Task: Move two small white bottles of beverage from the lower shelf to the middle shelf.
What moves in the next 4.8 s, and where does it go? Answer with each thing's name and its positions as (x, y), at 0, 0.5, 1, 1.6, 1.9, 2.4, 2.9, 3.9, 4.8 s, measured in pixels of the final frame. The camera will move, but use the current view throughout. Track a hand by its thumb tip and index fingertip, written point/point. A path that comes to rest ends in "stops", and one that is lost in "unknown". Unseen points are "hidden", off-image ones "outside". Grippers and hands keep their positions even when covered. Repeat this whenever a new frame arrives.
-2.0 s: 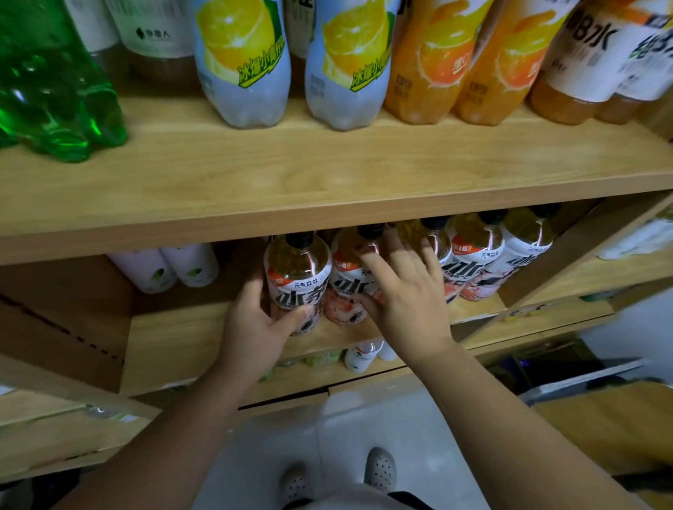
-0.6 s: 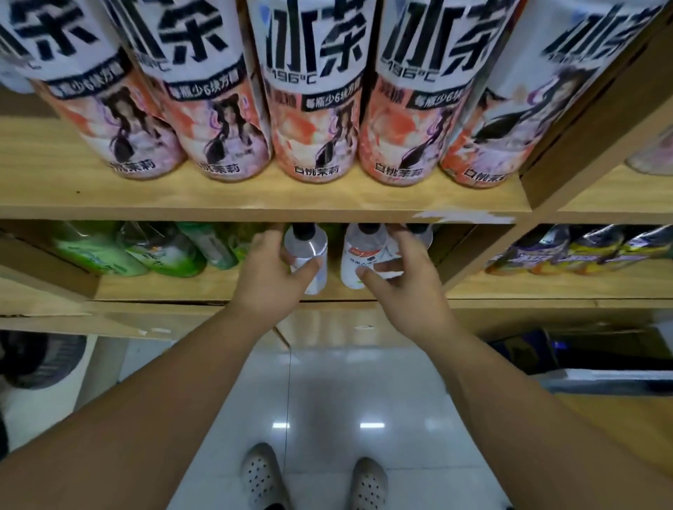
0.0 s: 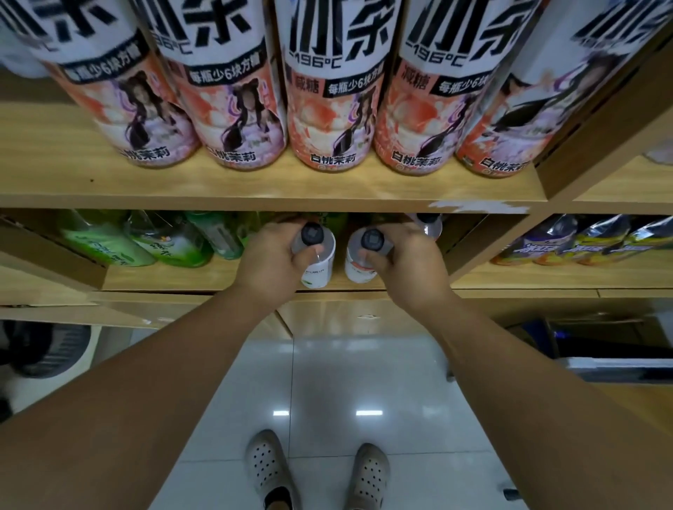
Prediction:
white-label bottle with black cap: (316, 256) (206, 367) hidden outside outside outside outside outside outside
white-label bottle with black cap: (363, 256) (364, 327) hidden outside outside outside outside outside outside
left hand: (320, 246)/(312, 234) (180, 318)/(179, 301) outside outside outside outside outside outside outside
right hand: (365, 252)/(370, 234) (367, 276)/(371, 263) outside outside outside outside outside/(3, 62) outside/(48, 64) outside/(26, 112)

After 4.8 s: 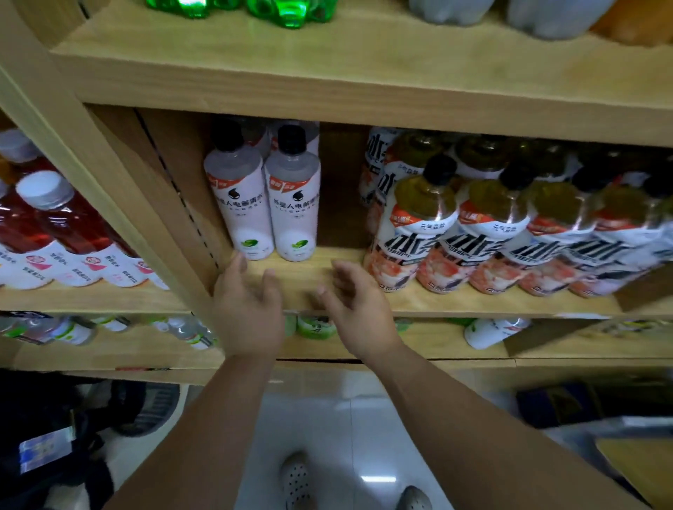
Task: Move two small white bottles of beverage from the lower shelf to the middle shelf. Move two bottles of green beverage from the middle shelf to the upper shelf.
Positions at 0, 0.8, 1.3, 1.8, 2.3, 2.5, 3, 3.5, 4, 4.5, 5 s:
white-label bottle with black cap: (494, 331) (553, 339) (529, 332) (565, 366) (616, 421) (476, 361) (274, 264) (267, 246) (235, 231) (227, 245) (227, 245)
green Sprite bottle: (192, 7) (192, 7) (192, 7) (192, 7) (192, 7) (192, 7) (192, 7) (192, 7) (192, 7) (192, 7) outside
green Sprite bottle: (292, 12) (292, 12) (292, 12) (292, 12) (292, 12) (292, 12) (292, 12) (292, 12) (292, 12) (292, 12) outside
left hand: (267, 269)/(245, 255) (506, 354)/(483, 324) (513, 336)/(490, 310) (538, 372)/(522, 337) (543, 410)/(520, 350) (424, 347)/(405, 287) (284, 261)/(256, 213) (246, 258)/(235, 213) (229, 276)/(217, 222) unknown
right hand: (319, 287)/(331, 264) (535, 334)/(532, 321) (520, 324)/(521, 314) (552, 360)/(555, 347) (573, 385)/(563, 358) (461, 326)/(466, 297) (295, 244)/(289, 208) (269, 289)/(282, 244) (242, 276)/(261, 251) outside outside

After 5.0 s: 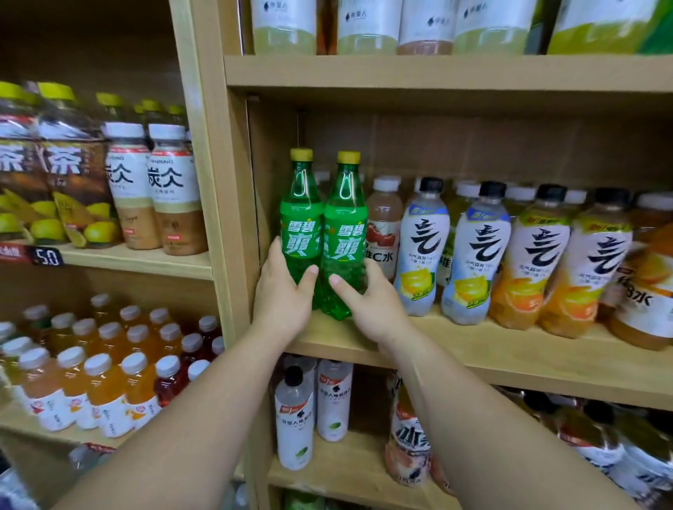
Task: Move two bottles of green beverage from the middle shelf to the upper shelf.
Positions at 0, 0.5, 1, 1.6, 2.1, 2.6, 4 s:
green Sprite bottle: (301, 226) (317, 243) (522, 238) hidden hidden hidden outside
green Sprite bottle: (344, 233) (371, 250) outside hidden hidden hidden outside
left hand: (312, 266)/(281, 233) (331, 289)/(304, 256) (569, 301)/(471, 242) unknown
right hand: (331, 276)/(347, 260) (356, 300)/(369, 278) outside unknown

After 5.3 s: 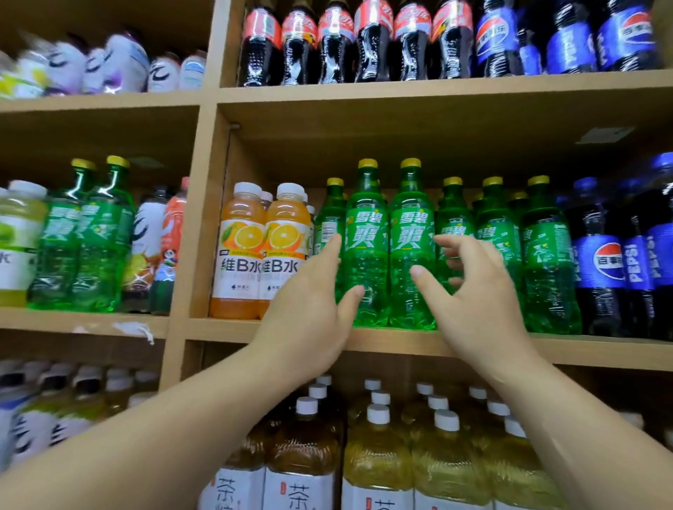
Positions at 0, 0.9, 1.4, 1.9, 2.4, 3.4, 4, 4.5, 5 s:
green Sprite bottle: (63, 237) (63, 237) (56, 231) (42, 221) (16, 210) (162, 161) (426, 219) (469, 234) (473, 238)
green Sprite bottle: (105, 237) (105, 237) (103, 233) (101, 222) (81, 210) (259, 177) (521, 229) (526, 242) (524, 241)
left hand: (362, 285)/(336, 227) (28, 266)/(21, 230) (65, 277)/(50, 228) (56, 280)/(22, 219) (31, 273)/outside (192, 251)/(127, 156) (450, 273)/(391, 206) (500, 285)/(440, 218) (502, 291)/(473, 231)
right hand: (414, 267)/(433, 237) (54, 253)/(90, 237) (55, 255)/(111, 235) (60, 265)/(102, 225) (29, 265)/(75, 213) (236, 254)/(264, 178) (497, 268)/(542, 215) (523, 275)/(553, 243) (527, 274)/(547, 245)

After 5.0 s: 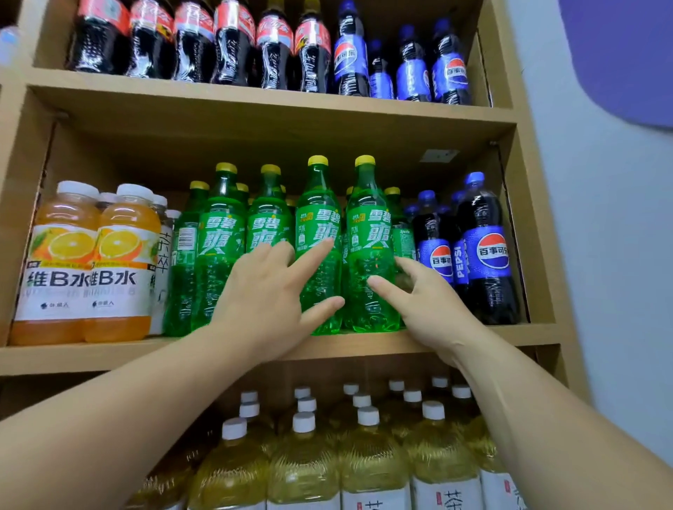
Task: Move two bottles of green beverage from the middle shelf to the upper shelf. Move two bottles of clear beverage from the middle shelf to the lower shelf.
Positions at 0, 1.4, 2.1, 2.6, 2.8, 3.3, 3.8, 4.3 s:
green Sprite bottle: (369, 244) (356, 250) hidden hidden hidden hidden hidden hidden
left hand: (339, 291)/(322, 236) (315, 305)/(301, 249) outside outside outside outside outside outside
right hand: (367, 274)/(392, 248) (372, 256)/(389, 248) outside outside outside outside outside outside

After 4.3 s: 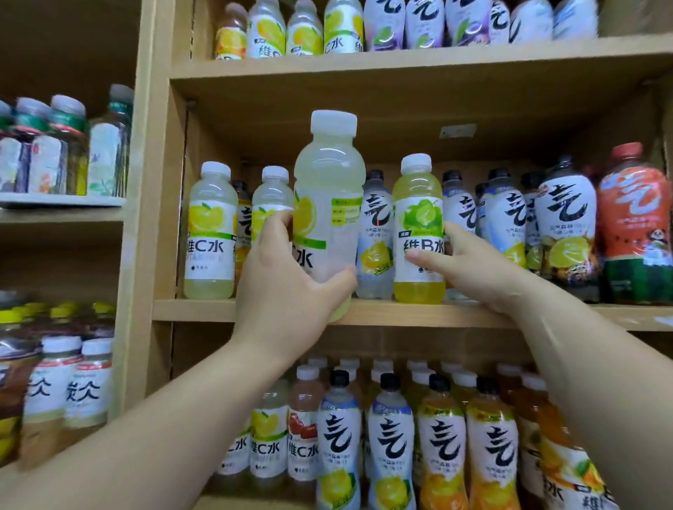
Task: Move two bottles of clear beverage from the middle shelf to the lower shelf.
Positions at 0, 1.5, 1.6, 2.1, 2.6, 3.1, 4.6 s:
pale lemon vitamin C water bottle: (328, 213) (213, 455) (213, 456) (218, 435) (205, 448) stops
lime vitamin B water bottle: (419, 229) (336, 482) (336, 481) (337, 476) (309, 472) (290, 463) (275, 463)
pale lemon vitamin C water bottle: (271, 202) (271, 202) (271, 202) (271, 202) (271, 202) (271, 202) (271, 226)
left hand: (354, 269)/(311, 218) (237, 507)/(191, 470) outside/(180, 476) (231, 491)/(202, 463) (250, 504)/(244, 472) (277, 483)/(266, 449) (234, 258)/(179, 205)
right hand: (402, 252)/(411, 240) outside/(341, 465) outside/(336, 473) outside/(339, 496) outside/(308, 505) outside/(300, 500) (256, 214)/(265, 166)

